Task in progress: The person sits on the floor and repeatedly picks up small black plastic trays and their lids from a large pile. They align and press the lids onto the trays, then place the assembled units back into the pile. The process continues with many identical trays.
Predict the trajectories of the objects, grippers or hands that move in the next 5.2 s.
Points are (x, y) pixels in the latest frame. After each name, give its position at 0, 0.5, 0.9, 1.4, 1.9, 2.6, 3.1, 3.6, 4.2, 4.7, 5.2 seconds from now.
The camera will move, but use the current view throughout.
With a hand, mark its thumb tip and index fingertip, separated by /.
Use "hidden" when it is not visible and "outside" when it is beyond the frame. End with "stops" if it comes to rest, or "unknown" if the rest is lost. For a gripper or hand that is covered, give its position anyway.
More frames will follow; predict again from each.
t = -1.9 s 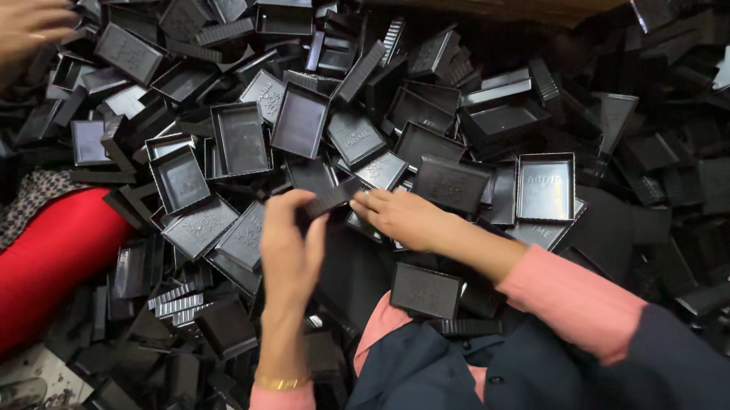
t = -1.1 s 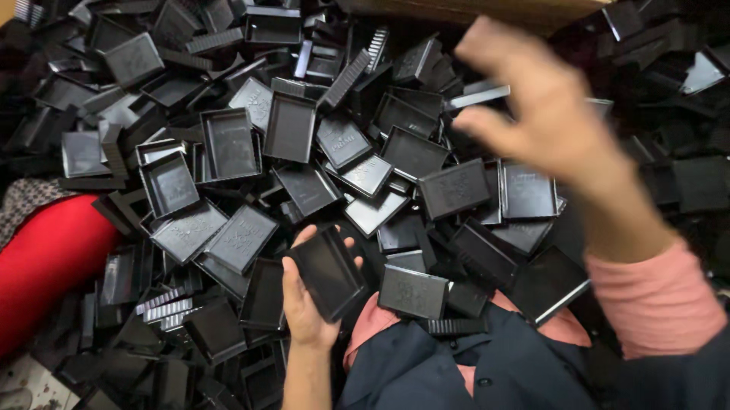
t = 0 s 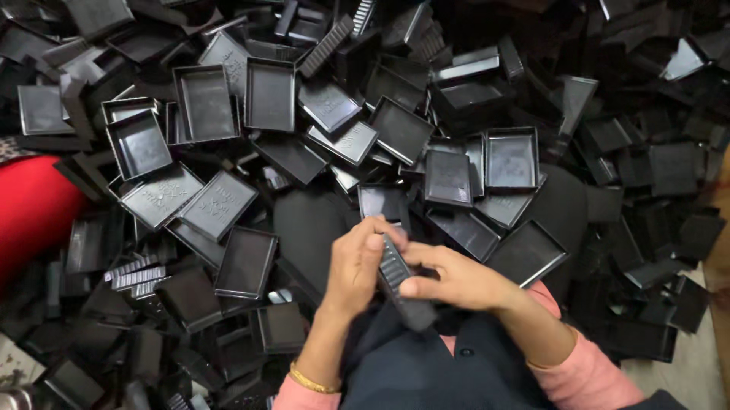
black plastic tray: (396, 282) (381, 190) hidden hidden hidden hidden hidden hidden hidden hidden hidden
black embossed plastic lid: (408, 281) (387, 184) hidden hidden hidden hidden hidden hidden hidden hidden hidden
black plastic tray: hidden hidden (384, 157) (300, 238) (395, 247) (399, 281) (373, 237) hidden hidden hidden hidden
black embossed plastic lid: hidden hidden hidden (403, 159) (419, 218) (407, 275) (376, 227) hidden hidden hidden hidden
black plastic tray: (291, 157) (291, 157) (291, 157) (291, 157) (291, 157) (291, 157) (291, 157) (339, 186) (402, 259) (406, 264) (387, 280)
black embossed plastic lid: hidden hidden hidden hidden hidden (389, 173) (389, 173) (410, 181) (430, 242) (424, 260) (389, 268)
left hand: (376, 235)/(388, 236) (346, 223)/(350, 220) (421, 187)/(419, 162) (252, 223)/(276, 197) (373, 223)/(398, 215) (370, 220)/(388, 232) (313, 225)/(339, 224) (335, 186)/(289, 147) (399, 259)/(385, 207) (367, 225)/(401, 205) (332, 233)/(354, 248)
right hand: (399, 291)/(384, 271) (409, 208)/(429, 194) (459, 183)/(451, 175) (365, 169)/(373, 136) (415, 265)/(429, 231) (438, 308)/(415, 266) (415, 245)/(421, 219) (427, 187)/(427, 153) (446, 274)/(437, 228) (418, 304)/(440, 237) (413, 304)/(428, 272)

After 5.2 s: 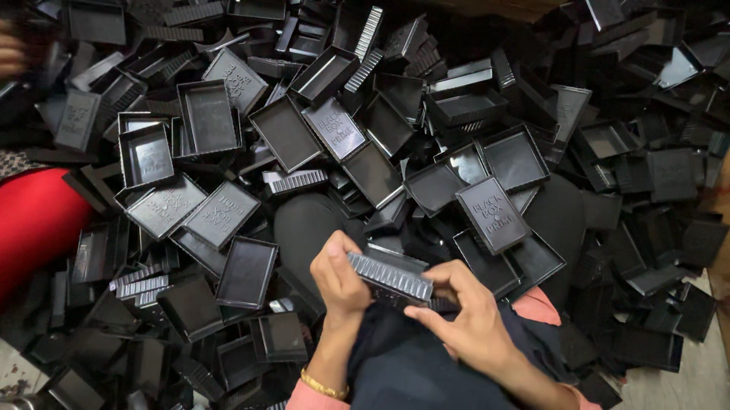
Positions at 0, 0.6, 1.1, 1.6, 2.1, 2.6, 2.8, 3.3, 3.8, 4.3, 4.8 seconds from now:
black plastic tray: (372, 174) (376, 171) (375, 254) (393, 262) (393, 282) (460, 17) hidden hidden hidden hidden hidden
black embossed plastic lid: (433, 186) (412, 214) (397, 235) (406, 253) (396, 273) (462, 11) hidden hidden hidden hidden hidden
black plastic tray: (286, 133) (286, 133) (286, 133) (286, 133) (286, 133) (286, 133) (289, 134) (367, 251) (405, 258) (410, 284) (386, 281)
black embossed plastic lid: hidden hidden hidden hidden hidden hidden hidden (388, 240) (413, 253) (410, 281) (391, 277)
left hand: (333, 241)/(355, 257) (374, 180)/(349, 154) (349, 218)/(361, 212) (336, 219)/(379, 215) (333, 235)/(367, 247) (298, 189)/(296, 183) (279, 140)/(230, 118) (356, 250)/(353, 205) (366, 227)/(386, 210) (374, 232)/(404, 227) (329, 237)/(355, 251)
right hand: (413, 312)/(428, 279) (425, 231)/(394, 186) (407, 285)/(429, 258) (411, 304)/(425, 243) (418, 316)/(419, 269) (460, 102)/(459, 77) (387, 234)/(376, 189) (435, 261)/(433, 244) (423, 292)/(436, 242) (423, 308)/(411, 263) (405, 309)/(419, 285)

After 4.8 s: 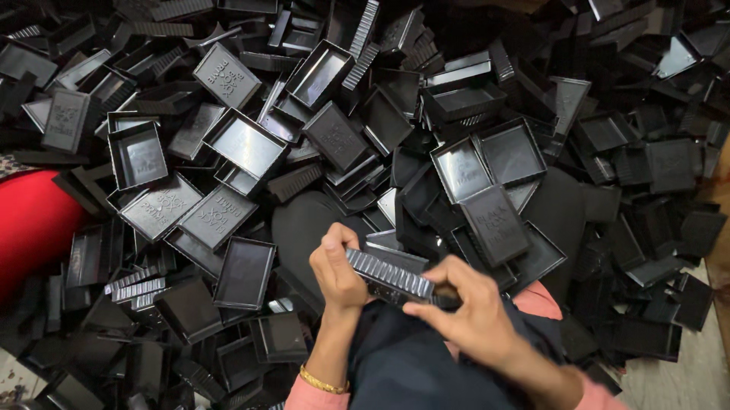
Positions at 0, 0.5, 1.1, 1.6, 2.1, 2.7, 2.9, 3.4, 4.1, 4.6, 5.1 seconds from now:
black plastic tray: hidden (387, 246) (397, 262) (400, 277) (397, 280) hidden hidden hidden hidden hidden hidden
black embossed plastic lid: hidden (409, 207) (415, 239) (426, 271) (403, 269) hidden hidden hidden hidden hidden hidden
black plastic tray: hidden hidden hidden hidden hidden hidden hidden (380, 173) (393, 257) (389, 254) (399, 286)
black embossed plastic lid: hidden hidden hidden hidden hidden hidden hidden (460, 180) (405, 256) (414, 255) (407, 277)
left hand: (327, 235)/(354, 249) (381, 270)/(377, 250) (372, 225)/(384, 217) (380, 237)/(405, 210) (351, 230)/(369, 241) (379, 179)/(371, 174) (353, 146)/(330, 120) (351, 230)/(358, 193) (372, 225)/(392, 203) (361, 226)/(389, 201) (373, 223)/(381, 240)
right hand: (406, 307)/(419, 282) (411, 193)/(384, 179) (418, 255)/(429, 221) (428, 294)/(442, 233) (415, 313)/(417, 270) (427, 98)/(424, 94) (407, 212)/(370, 176) (485, 176)/(492, 160) (401, 299)/(415, 244) (404, 293)/(427, 233) (412, 293)/(398, 272)

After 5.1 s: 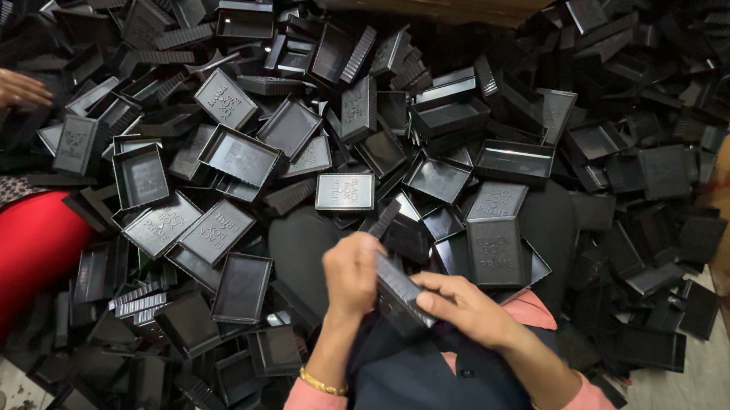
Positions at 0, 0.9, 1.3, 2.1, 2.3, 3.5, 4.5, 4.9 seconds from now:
black plastic tray: hidden (318, 200) (370, 246) (395, 257) (409, 285) hidden hidden hidden
black embossed plastic lid: hidden (386, 156) (424, 234) (408, 250) (416, 276) hidden hidden hidden
black plastic tray: hidden hidden hidden hidden hidden (378, 244) (391, 260) outside
black embossed plastic lid: hidden hidden hidden hidden hidden (441, 153) (396, 250) outside
left hand: (370, 237)/(378, 254) (333, 205)/(302, 167) (332, 215)/(369, 203) (366, 225)/(395, 210) (374, 228)/(387, 237) (367, 227)/(366, 187) (341, 209)/(364, 229) (405, 197)/(401, 174)
right hand: (409, 306)/(397, 285) (404, 198)/(393, 185) (437, 233)/(443, 193) (408, 281)/(418, 244) (414, 275)/(403, 265) (477, 188)/(474, 165) (417, 290)/(435, 261) (485, 35)/(491, 5)

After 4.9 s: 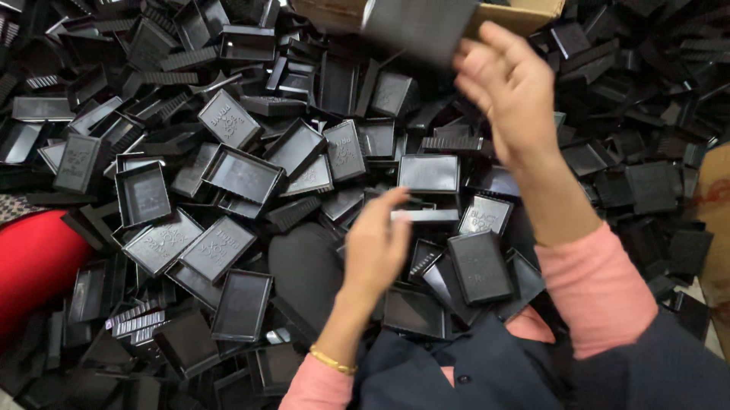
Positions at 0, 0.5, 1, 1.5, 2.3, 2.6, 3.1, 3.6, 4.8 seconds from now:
black plastic tray: (424, 213) (398, 233) (405, 255) (419, 276) hidden hidden hidden hidden hidden
black embossed plastic lid: hidden (488, 181) (420, 252) (424, 264) hidden hidden hidden hidden hidden
black plastic tray: (429, 173) (429, 173) (429, 173) (429, 173) (412, 178) (426, 194) (439, 263) (432, 272) hidden
black embossed plastic lid: (480, 268) (480, 268) (480, 268) (480, 268) (480, 268) (484, 257) (457, 263) (440, 262) hidden
left hand: (404, 215)/(400, 193) (382, 217)/(381, 183) (371, 215)/(407, 197) (401, 222)/(384, 238) (442, 206)/(453, 161) (413, 187)/(411, 147) (411, 220)/(435, 197) (406, 223)/(379, 240) (406, 242)/(420, 221)
right hand: (478, 63)/(483, 36) (507, 210)/(511, 174) (425, 295)/(434, 239) (439, 294)/(424, 267) (461, 262)/(477, 216) (465, 288)/(484, 240) (442, 295)/(458, 235) (435, 296)/(438, 264) (437, 268)/(432, 237)

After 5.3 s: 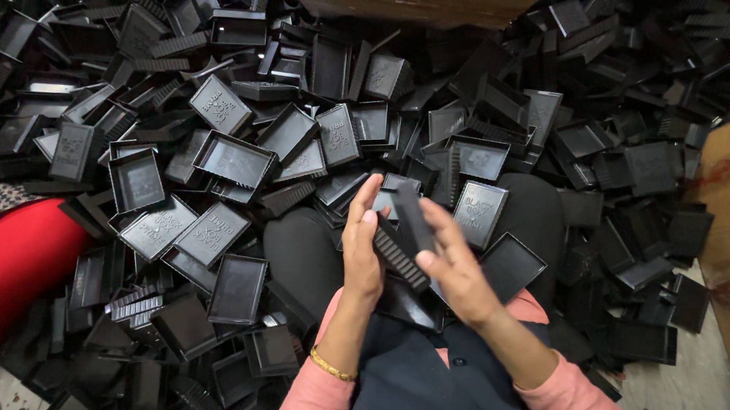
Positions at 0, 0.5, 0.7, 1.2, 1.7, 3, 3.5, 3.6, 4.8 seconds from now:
black embossed plastic lid: (415, 222) (402, 240) (398, 233) hidden hidden hidden hidden hidden hidden
black plastic tray: hidden hidden hidden hidden (401, 208) (386, 236) (391, 233) (400, 235) (423, 102)
black embossed plastic lid: (479, 213) (479, 213) (479, 213) (479, 213) (479, 213) (410, 259) (412, 238) (408, 239) (424, 107)
left hand: (371, 210)/(375, 178) (362, 196)/(368, 208) (353, 195)/(347, 217) (373, 194)/(372, 183) (409, 203)/(412, 179) (350, 206)/(386, 198) (354, 204)/(378, 175) (369, 205)/(388, 176) (349, 238)/(349, 224)
right hand: (421, 259)/(423, 209) (429, 258)/(403, 231) (415, 262)/(420, 235) (459, 33)/(452, 16) (440, 179)/(448, 144) (431, 302)/(422, 228) (425, 281)/(436, 216) (423, 280)/(431, 217) (506, 81)/(486, 96)

